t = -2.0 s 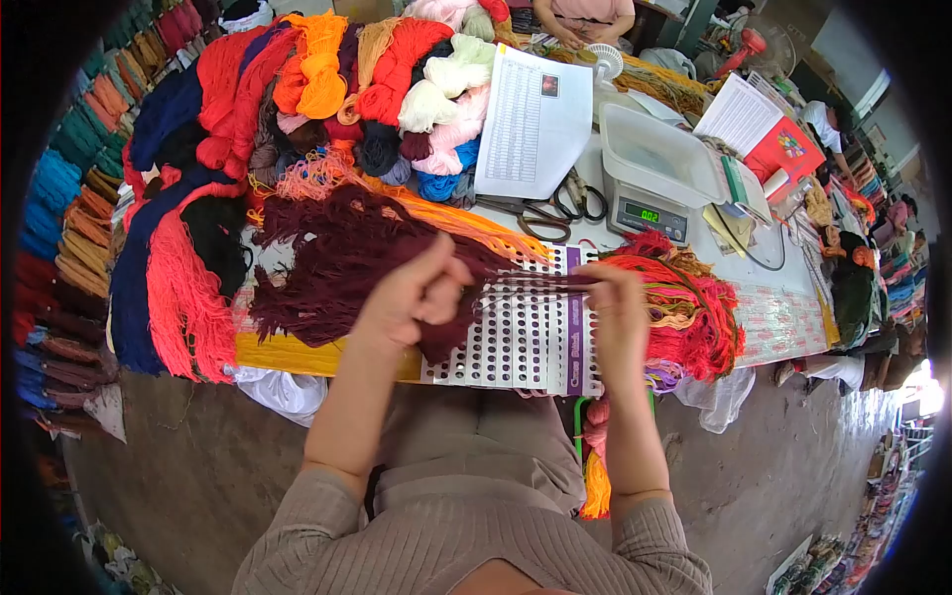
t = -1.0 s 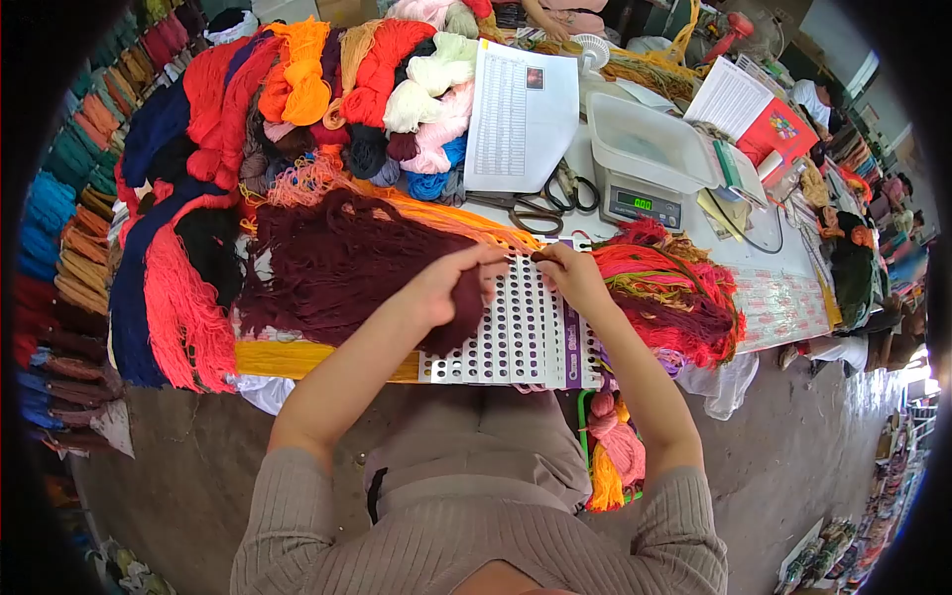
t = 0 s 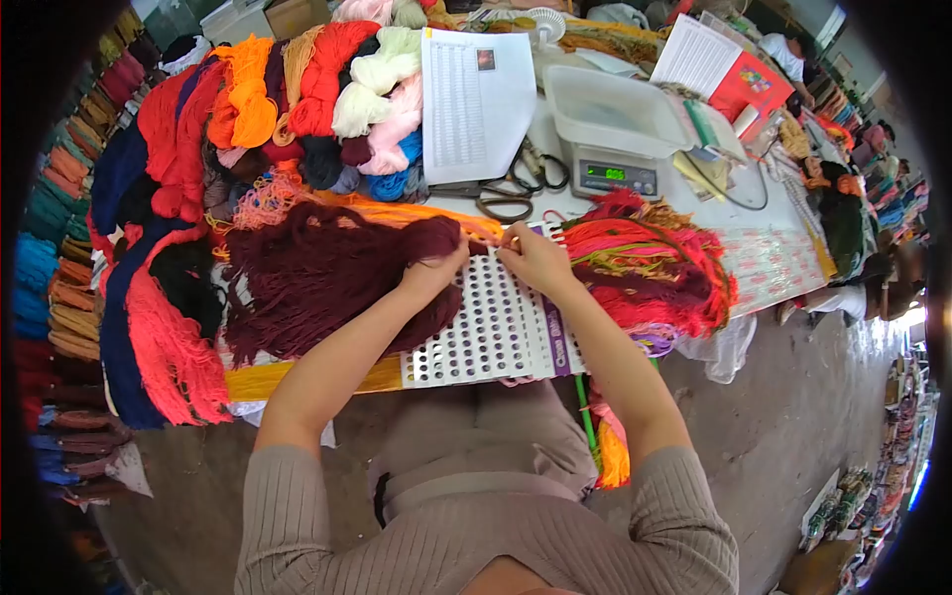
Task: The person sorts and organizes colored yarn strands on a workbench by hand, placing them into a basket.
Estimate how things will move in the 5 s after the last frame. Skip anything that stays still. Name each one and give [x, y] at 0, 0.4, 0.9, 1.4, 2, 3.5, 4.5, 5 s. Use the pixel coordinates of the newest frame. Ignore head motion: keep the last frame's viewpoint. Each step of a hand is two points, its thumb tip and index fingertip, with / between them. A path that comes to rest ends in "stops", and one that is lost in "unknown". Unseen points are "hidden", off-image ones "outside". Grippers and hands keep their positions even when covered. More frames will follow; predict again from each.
large maroon yarn bundle: [339, 280] [338, 281] [341, 282] [327, 271] [343, 277] [299, 262] [329, 281] [322, 288]
small bunch of maroon strands: [632, 280] [627, 283] [489, 244] [469, 224] [488, 248] [407, 231] hidden hidden
left hand: [467, 244]/[467, 259] [469, 237]/[469, 251] [486, 246]/[492, 260] [424, 197]/[435, 207] [461, 238]/[460, 208] [290, 169]/[300, 186] [449, 249]/[487, 258] [443, 239]/[483, 252]
right hand: [502, 255]/[513, 244] [499, 251]/[511, 242] [511, 244]/[514, 234] [496, 259]/[502, 249] [513, 250]/[524, 242] [490, 263]/[486, 247] [512, 288]/[503, 300] [519, 288]/[504, 302]

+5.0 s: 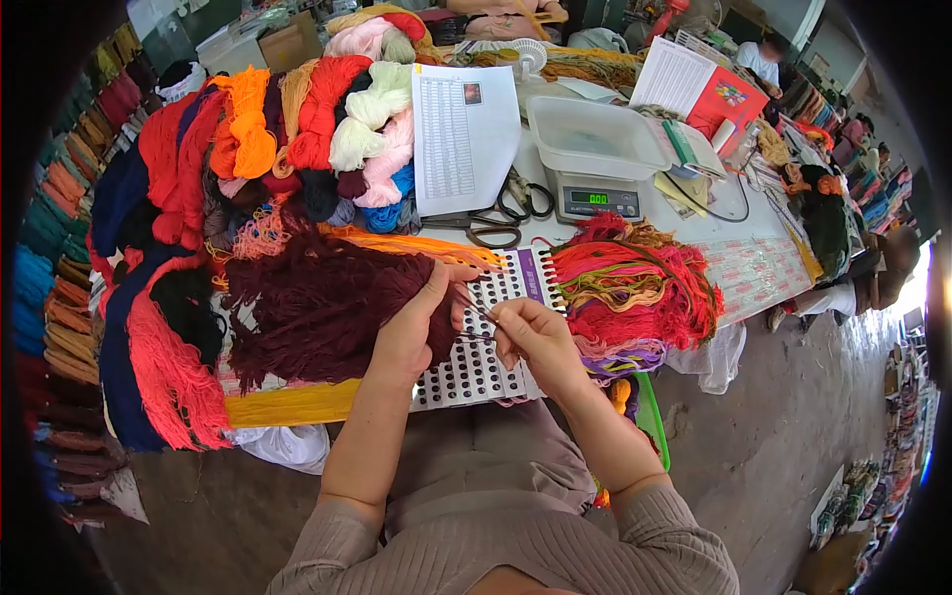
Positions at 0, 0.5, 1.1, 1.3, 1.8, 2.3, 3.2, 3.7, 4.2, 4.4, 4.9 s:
small bunch of maroon strands: [479, 315] [485, 311] [487, 311] [476, 320] [488, 304] [491, 304] [497, 299] [496, 301] [500, 301] [502, 301] [506, 308]
left hand: [439, 266]/[476, 277] [433, 263]/[470, 274] [424, 262]/[462, 273] [423, 263]/[461, 276] [450, 275]/[495, 281] [451, 275]/[492, 277] [440, 272]/[479, 275] stops
right hand: [510, 309]/[497, 323] [520, 308]/[513, 322] [527, 310]/[517, 330] [506, 332]/[496, 347] [507, 309]/[495, 310] [509, 307]/[498, 315] [525, 308]/[518, 319] [525, 310]/[516, 319] [526, 312]/[517, 319] [527, 312]/[518, 320] [531, 318]/[521, 325]

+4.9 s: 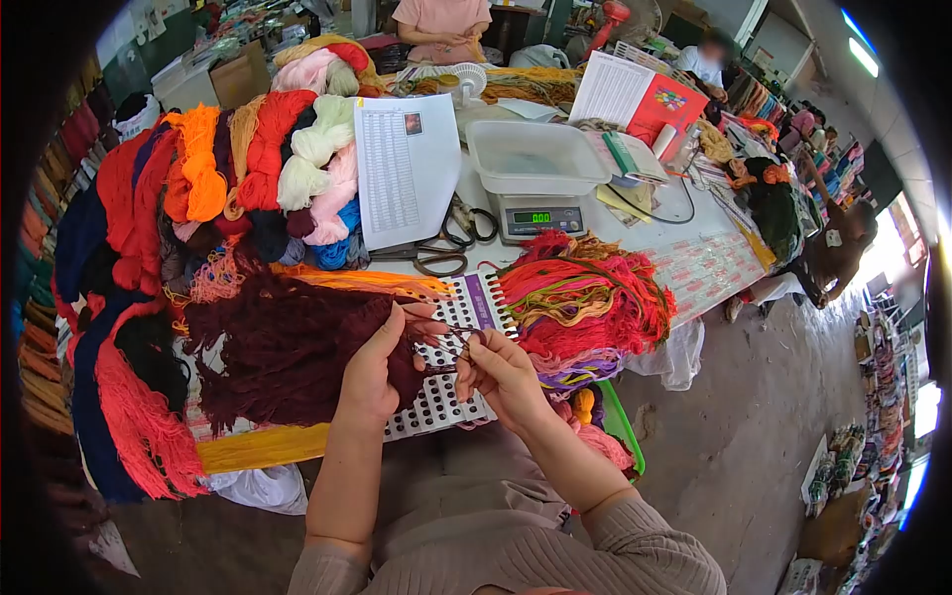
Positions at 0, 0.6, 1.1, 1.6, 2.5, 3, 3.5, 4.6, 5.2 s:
large maroon yarn bundle: [290, 351] [289, 361] [288, 362] [293, 364] [294, 365] [289, 368] [286, 363] [223, 371] [299, 354]
small bunch of maroon strands: [454, 336] [456, 337] [433, 364] [443, 341] [452, 337] [444, 334] [439, 341] [606, 269] [553, 314]
left hand: [394, 307]/[427, 309] [391, 311]/[427, 309] [397, 314]/[433, 328] [404, 317]/[451, 327] [410, 320]/[455, 323] [387, 312]/[429, 313] [383, 311]/[426, 317] [203, 306]/[217, 283] [436, 299]/[445, 304]
right hand: [479, 343]/[471, 350] [480, 343]/[471, 355] [457, 375]/[449, 390] [456, 347]/[445, 351] [461, 342]/[449, 341] [468, 339]/[463, 344] [458, 356]/[456, 364] [632, 227]/[628, 220] [462, 299]/[465, 298]

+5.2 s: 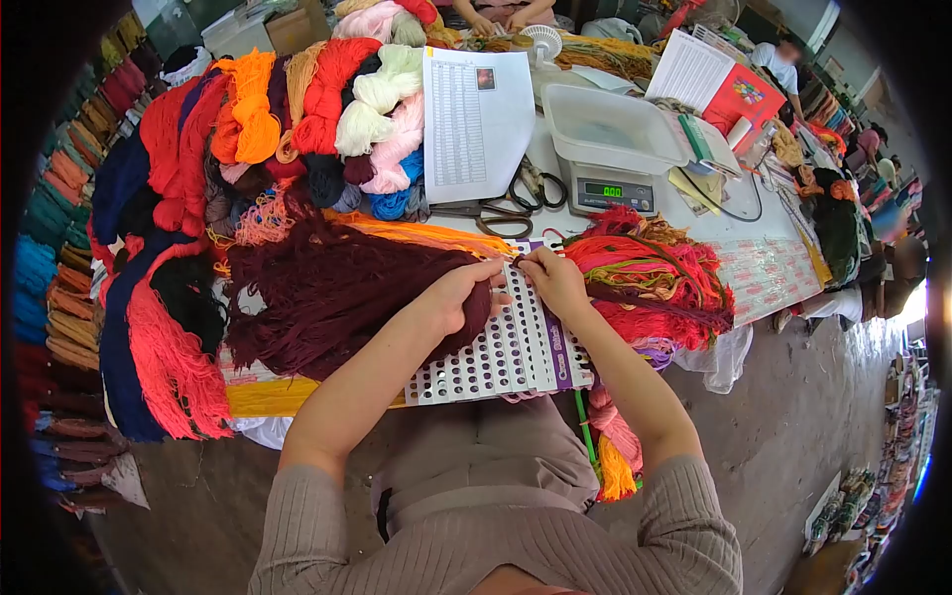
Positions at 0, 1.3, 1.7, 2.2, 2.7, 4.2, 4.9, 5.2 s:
large maroon yarn bundle: [345, 305] [343, 301] [344, 300] [334, 307] [352, 300] [304, 277] [332, 287] [304, 290]
small bunch of maroon strands: [617, 295] [495, 267] [497, 258] [485, 261] [507, 264] [403, 224] hidden hidden
left hand: [499, 262]/[507, 269] [485, 255]/[486, 274] [487, 253]/[497, 253] [460, 237]/[471, 248] [474, 245]/[470, 218] [302, 164]/[301, 145] [414, 236]/[427, 250] [345, 247]/[363, 244]
right hand: [525, 266]/[528, 265] [514, 269]/[524, 259] [525, 265]/[527, 253] [510, 276]/[512, 260] [529, 266]/[535, 258] [507, 279]/[498, 264] [519, 277]/[519, 262] [553, 245]/[549, 240]

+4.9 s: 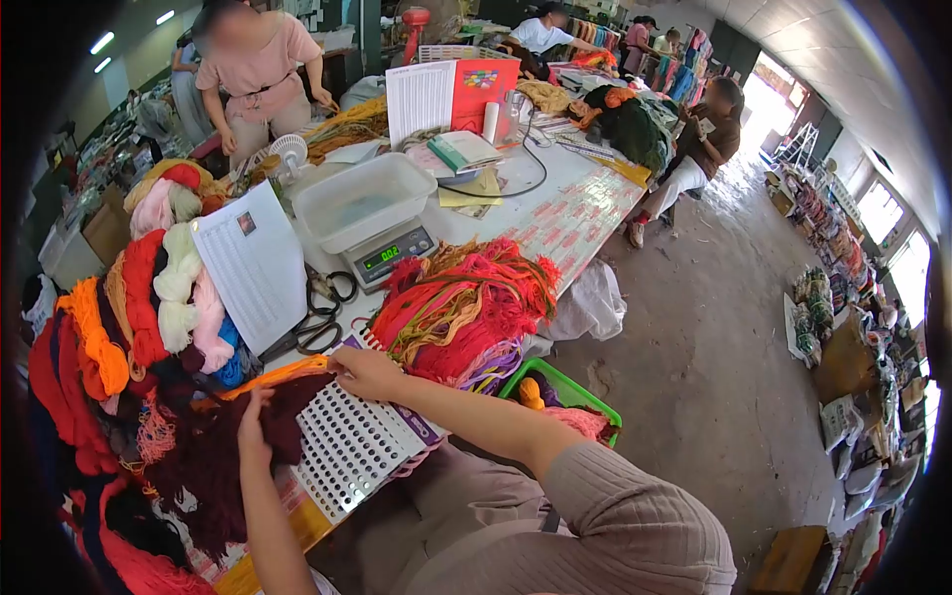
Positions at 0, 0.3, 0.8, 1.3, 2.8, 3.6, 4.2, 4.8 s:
large maroon yarn bundle: [223, 464] [207, 477] [253, 468] [260, 471] [241, 500] [231, 500] [224, 499] [236, 510]
left hand: [254, 391]/[271, 396] [214, 428]/[226, 417] [352, 423]/[351, 406] [365, 428]/[366, 408] [301, 450]/[326, 434] [269, 453]/[294, 436] [269, 454]/[295, 440] [300, 455]/[330, 436]
right hand: [342, 378]/[336, 365] [350, 337]/[346, 334] [369, 387]/[359, 360] [367, 386]/[355, 361] [340, 456]/[339, 460] [346, 442]/[348, 453] [342, 457]/[348, 469] [331, 463]/[332, 463]

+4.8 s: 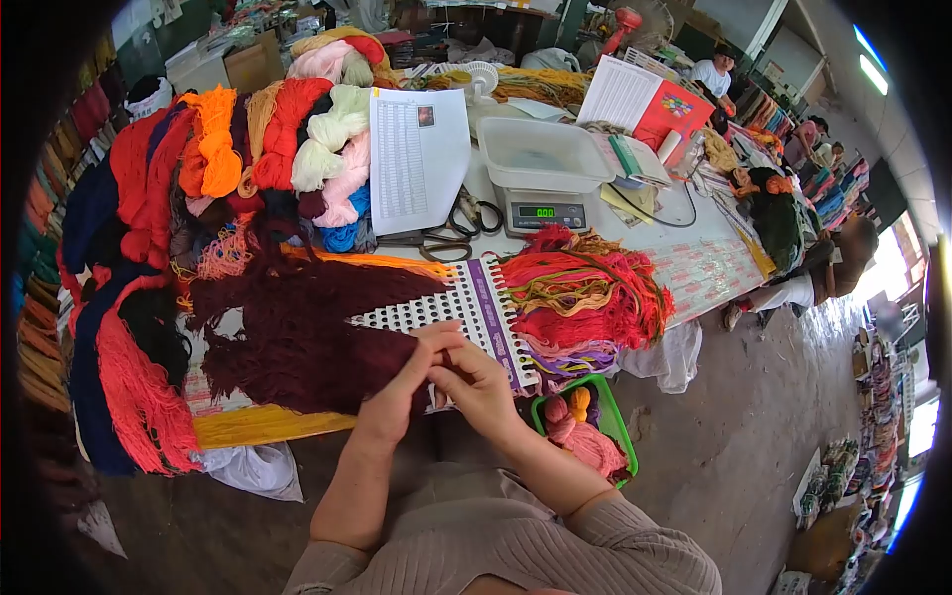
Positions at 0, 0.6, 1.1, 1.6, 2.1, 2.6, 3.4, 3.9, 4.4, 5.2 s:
large maroon yarn bundle: [305, 361] [304, 354] [301, 351] [301, 349] [298, 350] [286, 353] [309, 365] [322, 353] [246, 349] [180, 367]
small bunch of maroon strands: [434, 351] [443, 346] [439, 341] [440, 338] [446, 340] [440, 327] [458, 349] [498, 298] [604, 261] [729, 322]
left hand: [416, 341]/[453, 339] [388, 322]/[428, 321] [377, 324]/[418, 319] [373, 320]/[418, 317] [369, 316]/[413, 313] [338, 323]/[394, 349] [413, 334]/[448, 340] [284, 286]/[286, 330] [110, 301]/[122, 316] [59, 327]/[64, 313]
right hand: [437, 365]/[435, 365] [468, 347]/[459, 355] [476, 343]/[468, 354] [476, 343]/[467, 356] [469, 346]/[461, 360] [516, 316]/[500, 325] [462, 354]/[451, 358] [592, 280]/[577, 274] [781, 218]/[782, 214] [825, 258]/[821, 257]

